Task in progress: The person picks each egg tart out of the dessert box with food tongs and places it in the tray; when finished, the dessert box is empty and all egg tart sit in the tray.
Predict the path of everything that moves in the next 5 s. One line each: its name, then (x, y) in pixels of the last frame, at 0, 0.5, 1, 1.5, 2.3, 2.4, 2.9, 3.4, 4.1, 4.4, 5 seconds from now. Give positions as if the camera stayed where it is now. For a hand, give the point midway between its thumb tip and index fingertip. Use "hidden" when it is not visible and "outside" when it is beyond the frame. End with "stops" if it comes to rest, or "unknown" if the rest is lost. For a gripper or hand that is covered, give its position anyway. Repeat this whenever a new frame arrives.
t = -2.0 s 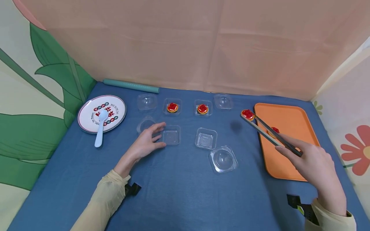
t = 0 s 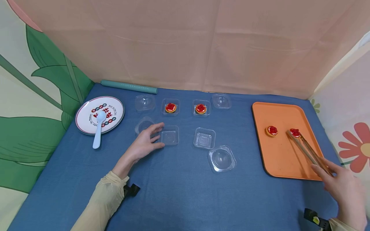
metal food tongs: (310, 153) (311, 154) (314, 152) (298, 139) (246, 124) (239, 123) (208, 121) (190, 115) (187, 112) stops
left hand: (162, 134) (161, 134) (159, 128) (158, 116) (160, 106) (161, 106) stops
right hand: (315, 163) (318, 165) (322, 163) (305, 150) (251, 133) (245, 131) (215, 127) (197, 124) (190, 119) stops

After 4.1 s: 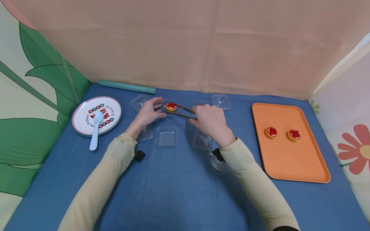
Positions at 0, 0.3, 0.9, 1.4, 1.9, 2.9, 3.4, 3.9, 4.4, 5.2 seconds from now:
metal food tongs: (186, 113) (185, 113) (185, 113) (184, 113) (185, 113) (186, 114) (189, 114) (192, 115) (197, 116) (207, 119)
egg tart with red topping: (171, 107) (169, 109) (169, 108) (169, 108) (169, 108) (169, 109) (170, 108) (173, 109) (178, 109) (187, 111)
right hand: (189, 120) (189, 120) (188, 119) (186, 118) (187, 117) (188, 119) (191, 119) (195, 121) (202, 122) (212, 125)

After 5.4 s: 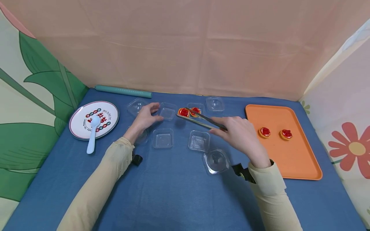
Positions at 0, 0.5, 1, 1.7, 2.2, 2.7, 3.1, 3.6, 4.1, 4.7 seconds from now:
metal food tongs: (203, 120) (211, 122) (219, 125) (229, 131) (235, 136) (239, 138) (246, 140) (257, 146) (271, 157) (285, 169)
egg tart with red topping: (184, 113) (192, 114) (199, 116) (208, 121) (214, 125) (217, 126) (224, 127) (235, 131) (248, 140) (263, 149)
right hand: (208, 126) (216, 128) (224, 131) (233, 137) (239, 142) (242, 144) (249, 148) (261, 154) (275, 164) (291, 177)

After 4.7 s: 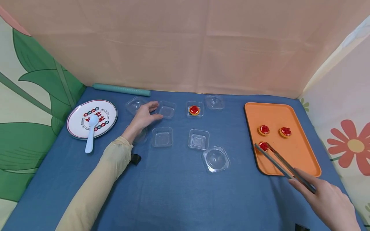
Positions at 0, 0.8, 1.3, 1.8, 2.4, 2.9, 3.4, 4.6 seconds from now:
metal food tongs: (284, 167) (290, 173) (292, 172) (290, 166) (278, 144) (256, 131) (233, 123) (211, 114)
egg tart with red topping: (262, 147) (269, 153) stops
right hand: (290, 175) (298, 185) (301, 186) (297, 179) (286, 158) (261, 142) (240, 131) (220, 122)

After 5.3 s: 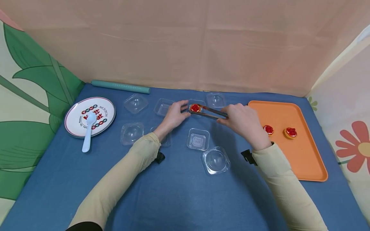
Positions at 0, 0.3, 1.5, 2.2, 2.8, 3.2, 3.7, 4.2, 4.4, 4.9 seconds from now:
metal food tongs: (212, 113) (211, 113) (210, 113) (215, 113) (223, 117) (234, 119) (251, 128) (270, 137) (275, 140) (291, 151)
egg tart with red topping: (195, 108) (195, 108) (194, 107) (197, 107) (203, 109) (212, 110) (227, 115) (244, 121) (249, 123) (265, 132)
right hand: (218, 119) (216, 119) (216, 118) (220, 120) (228, 123) (239, 126) (256, 135) (275, 144) (279, 147) (295, 158)

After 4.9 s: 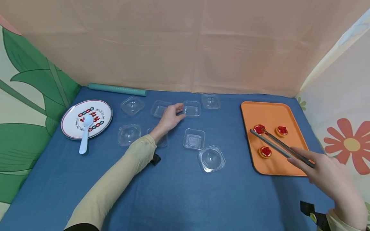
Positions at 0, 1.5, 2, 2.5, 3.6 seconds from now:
metal food tongs: (282, 148) hidden hidden (313, 168) hidden
egg tart with red topping: (258, 130) hidden hidden (285, 152) (285, 152)

